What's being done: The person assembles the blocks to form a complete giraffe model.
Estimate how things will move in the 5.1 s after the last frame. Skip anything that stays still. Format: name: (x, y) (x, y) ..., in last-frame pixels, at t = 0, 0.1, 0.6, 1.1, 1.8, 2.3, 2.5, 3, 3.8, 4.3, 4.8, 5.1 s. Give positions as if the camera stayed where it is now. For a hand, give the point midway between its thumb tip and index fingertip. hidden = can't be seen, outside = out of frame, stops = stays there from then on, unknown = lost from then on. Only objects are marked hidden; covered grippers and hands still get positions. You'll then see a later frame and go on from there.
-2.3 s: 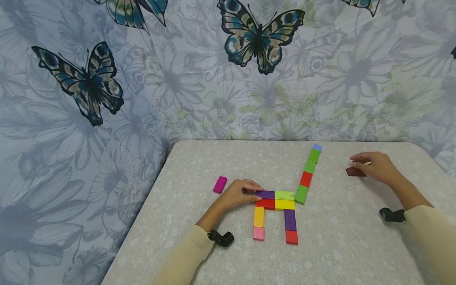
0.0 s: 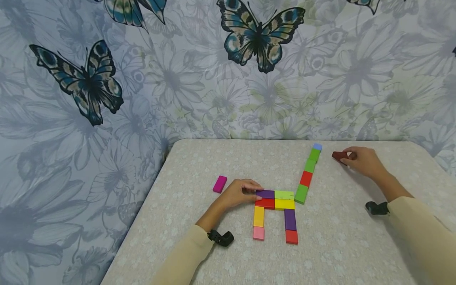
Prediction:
brown trapezoid block: (343, 157) (341, 155) (331, 151) stops
right hand: (336, 156) (334, 154) (327, 152) (325, 151) (325, 150) (325, 150) (325, 150) (331, 150) (323, 175) (304, 192) (295, 201) (295, 202)

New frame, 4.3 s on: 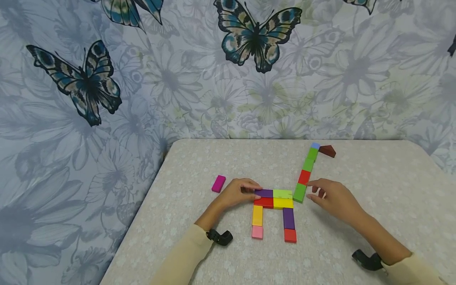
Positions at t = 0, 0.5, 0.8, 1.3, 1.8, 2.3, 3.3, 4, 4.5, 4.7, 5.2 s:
magenta rectangular block: (219, 184) (219, 184) (219, 184) (219, 184) (219, 184) (219, 184) (230, 192) (242, 195) stops
left hand: (255, 193) (255, 193) (255, 193) (255, 192) (241, 177) (212, 177) (227, 192) (238, 197) stops
right hand: (302, 192) (293, 201) stops

